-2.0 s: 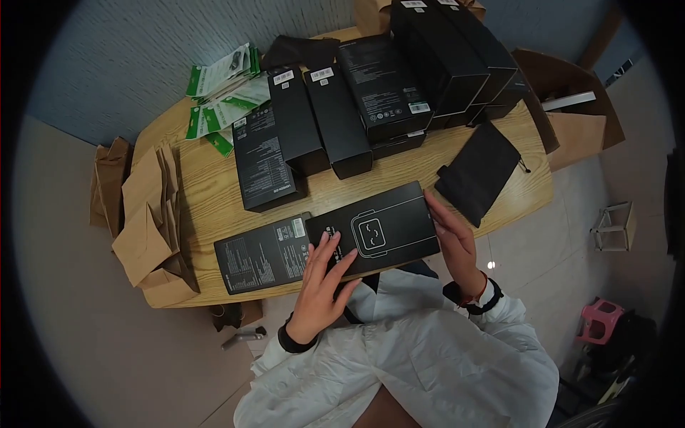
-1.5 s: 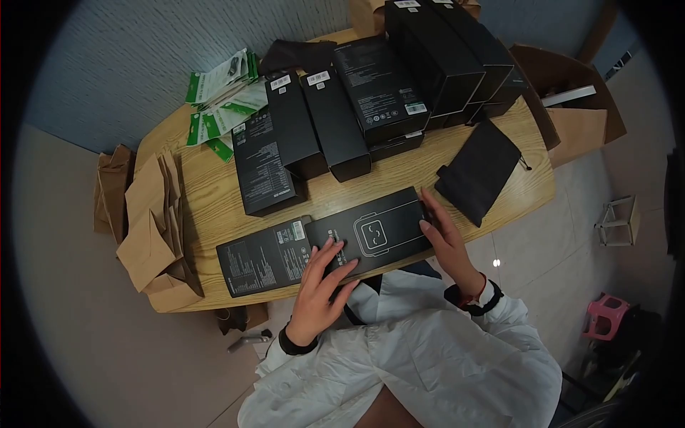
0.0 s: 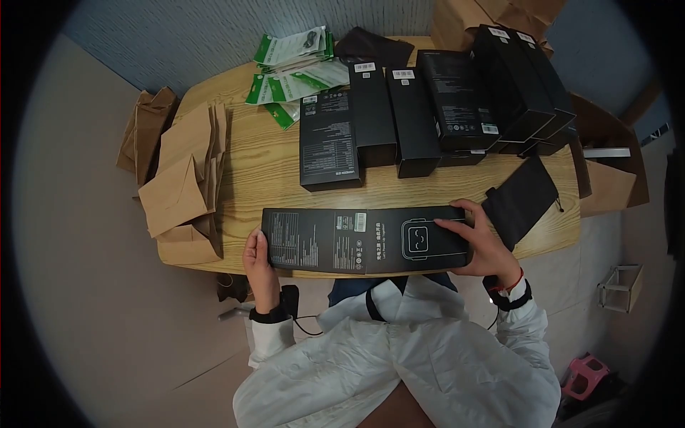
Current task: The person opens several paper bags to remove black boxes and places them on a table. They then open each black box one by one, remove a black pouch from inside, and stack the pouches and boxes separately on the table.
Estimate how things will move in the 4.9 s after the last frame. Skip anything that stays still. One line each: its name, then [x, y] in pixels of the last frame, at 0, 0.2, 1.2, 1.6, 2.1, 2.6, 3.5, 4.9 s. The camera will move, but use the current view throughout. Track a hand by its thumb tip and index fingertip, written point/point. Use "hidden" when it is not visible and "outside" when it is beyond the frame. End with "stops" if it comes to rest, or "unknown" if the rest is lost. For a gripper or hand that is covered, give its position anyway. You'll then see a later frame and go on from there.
black printed box sleeve: [314, 240] [318, 233] [346, 240] [270, 234] [226, 172] [248, 164] stops
black printed box sleeve: [327, 139] [327, 139] [327, 139] [327, 139] [327, 139] [327, 139] [377, 222] [391, 240]
left hand: [259, 234]/[265, 223] [271, 233]/[268, 217] [341, 263]/[325, 241] [248, 252]/[250, 227] [198, 184]/[194, 166] [242, 159]/[222, 140] [358, 256]/[334, 190] [362, 268]/[333, 223]
right hand: [449, 269]/[439, 223] [435, 269]/[432, 216] [387, 305]/[387, 251] [405, 283]/[401, 250] [411, 278]/[404, 259] [417, 278]/[409, 262] [414, 269]/[442, 208] [444, 260]/[451, 223]

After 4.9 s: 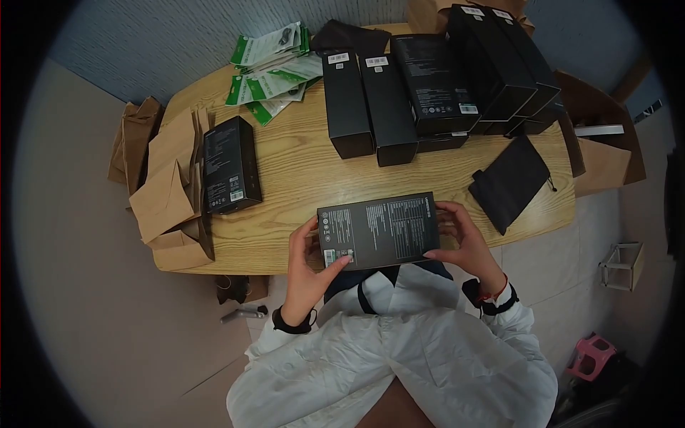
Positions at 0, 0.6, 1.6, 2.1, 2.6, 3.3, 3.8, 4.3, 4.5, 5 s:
black printed box sleeve: [378, 230] [378, 232] [392, 243] [371, 231] [383, 242] [343, 232] [322, 229] [314, 223] [261, 227] [261, 227]
left hand: [347, 260]/[314, 217] [351, 280]/[313, 205] [360, 278]/[350, 235] [380, 271]/[403, 207] [358, 277]/[383, 216] [306, 270]/[315, 207] [292, 265]/[298, 207] [292, 270]/[292, 201] [373, 286]/[378, 209] [420, 255]/[418, 188]
right hand: [430, 247]/[435, 208] [428, 266]/[433, 184] [457, 242]/[469, 194] [434, 238]/[439, 199] [426, 237]/[428, 188] [469, 223]/[470, 169] [451, 247]/[446, 178] [467, 252]/[467, 179] [467, 251]/[467, 179] [458, 252]/[471, 170]

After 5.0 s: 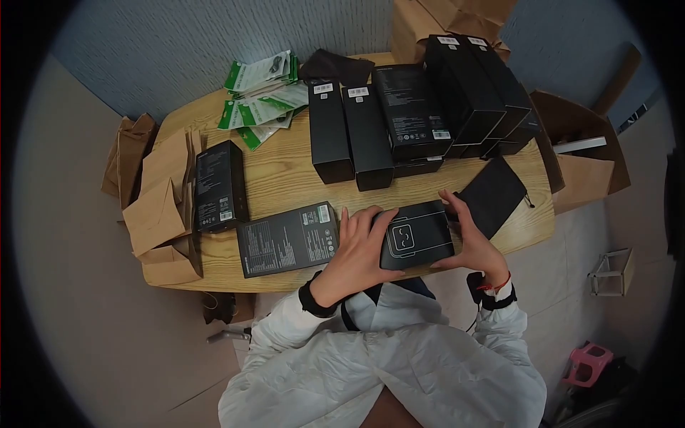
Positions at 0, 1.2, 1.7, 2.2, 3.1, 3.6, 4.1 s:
black inner box with robot logo: [405, 236] [386, 245] [384, 251] [383, 248] [385, 247] [386, 251] [386, 242]
black drawstring pouch: hidden hidden [367, 254] [374, 251] [384, 245] [412, 221] [512, 198]
left hand: [398, 272]/[394, 210] [339, 289]/[303, 214] [337, 299]/[283, 222] [347, 288]/[311, 215] [343, 292]/[298, 211] [344, 288]/[328, 224] [342, 286]/[331, 226]
right hand: [434, 268]/[444, 192] [422, 251]/[426, 242] [420, 274]/[400, 241] [413, 259]/[399, 241] [423, 239]/[421, 236] [464, 188]/[457, 192] [574, 176]/[556, 159]

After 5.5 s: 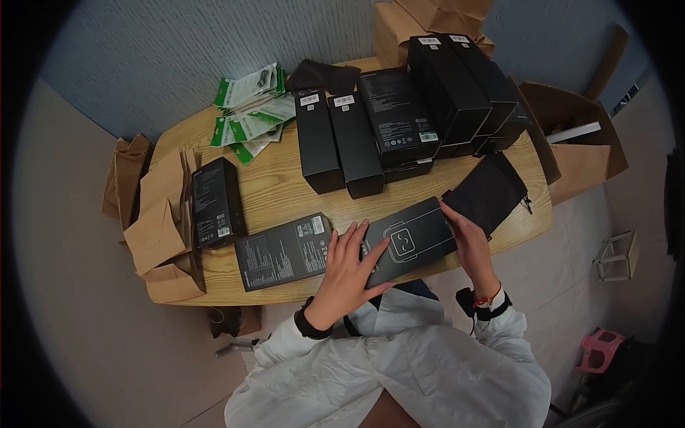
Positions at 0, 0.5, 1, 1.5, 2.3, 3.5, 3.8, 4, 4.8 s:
black printed box sleeve: [284, 251] [284, 251] [284, 251] [284, 251] [278, 249] [301, 261] [285, 234] [266, 211] [252, 187]
black inner box with robot logo: [402, 242] [394, 246] [396, 260] [371, 246] [378, 219] hidden hidden hidden hidden
left hand: [390, 285]/[389, 239] [389, 284]/[389, 240] [384, 292]/[399, 248] [249, 287]/[203, 257] [240, 275]/[243, 263] [301, 276]/[256, 248] [311, 282]/[279, 245] [285, 257]/[262, 225] [339, 132]/[323, 112]
right hand: [452, 226]/[444, 200] [440, 230]/[439, 209] [435, 274]/[415, 226] [424, 281]/[420, 200] [424, 261]/[410, 195] [370, 299]/[362, 265] [325, 287]/[313, 246] [330, 281]/[312, 245] [370, 241]/[352, 204]

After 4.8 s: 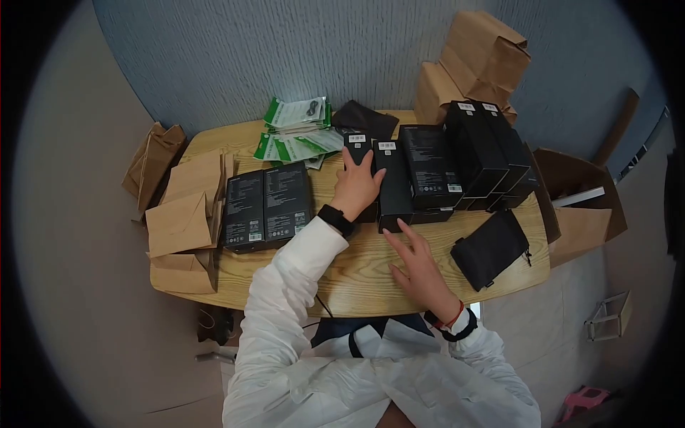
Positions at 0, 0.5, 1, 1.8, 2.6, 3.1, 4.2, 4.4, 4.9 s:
black printed product box: [361, 177] [352, 225] [373, 265] [377, 270] [369, 282] [366, 282] [360, 268] [361, 272] [368, 273]
left hand: [380, 172]/[369, 152] [367, 239]/[326, 197] [355, 329]/[352, 297] [357, 312]/[345, 252] [338, 315]/[330, 259] [328, 318]/[326, 263] [317, 287]/[306, 268] [320, 289]/[311, 269] [325, 294]/[320, 270]
right hand: [394, 269]/[387, 233] [374, 291]/[396, 237] [411, 305]/[410, 267] [419, 300]/[431, 256] [414, 309]/[414, 250] [409, 310]/[418, 254] [404, 308]/[409, 235] [403, 306]/[405, 239] [406, 303]/[414, 239]

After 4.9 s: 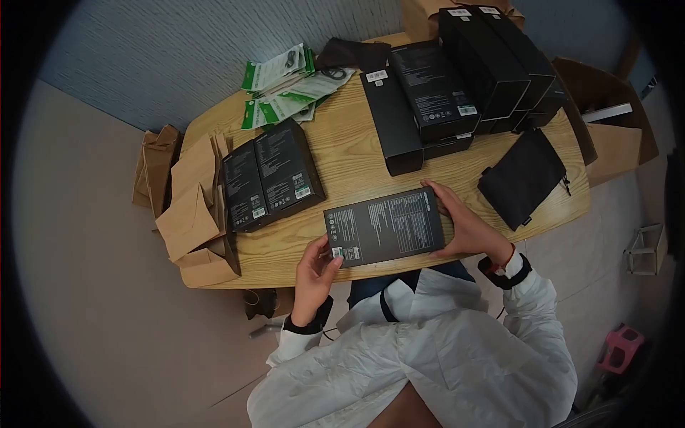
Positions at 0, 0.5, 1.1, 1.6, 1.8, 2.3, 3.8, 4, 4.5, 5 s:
black printed product box: [384, 227] [375, 247] [377, 249] [376, 255] [376, 257] [376, 254] [384, 233] [379, 233] [373, 230] [373, 231]
left hand: [341, 259]/[330, 233] [378, 287]/[354, 214] [371, 282]/[365, 222] [371, 286]/[368, 242] [372, 286]/[368, 250] [370, 285]/[364, 244] [359, 279]/[354, 223] [358, 274]/[328, 218] [332, 254]/[321, 253] [330, 254]/[320, 257]
right hand: [431, 257]/[429, 179] [418, 282]/[411, 197] [431, 272]/[416, 218] [436, 286]/[429, 220] [433, 291]/[432, 222] [430, 287]/[427, 225] [441, 240]/[416, 219] [441, 240]/[417, 222] [430, 223]/[421, 203] [428, 220]/[419, 198]

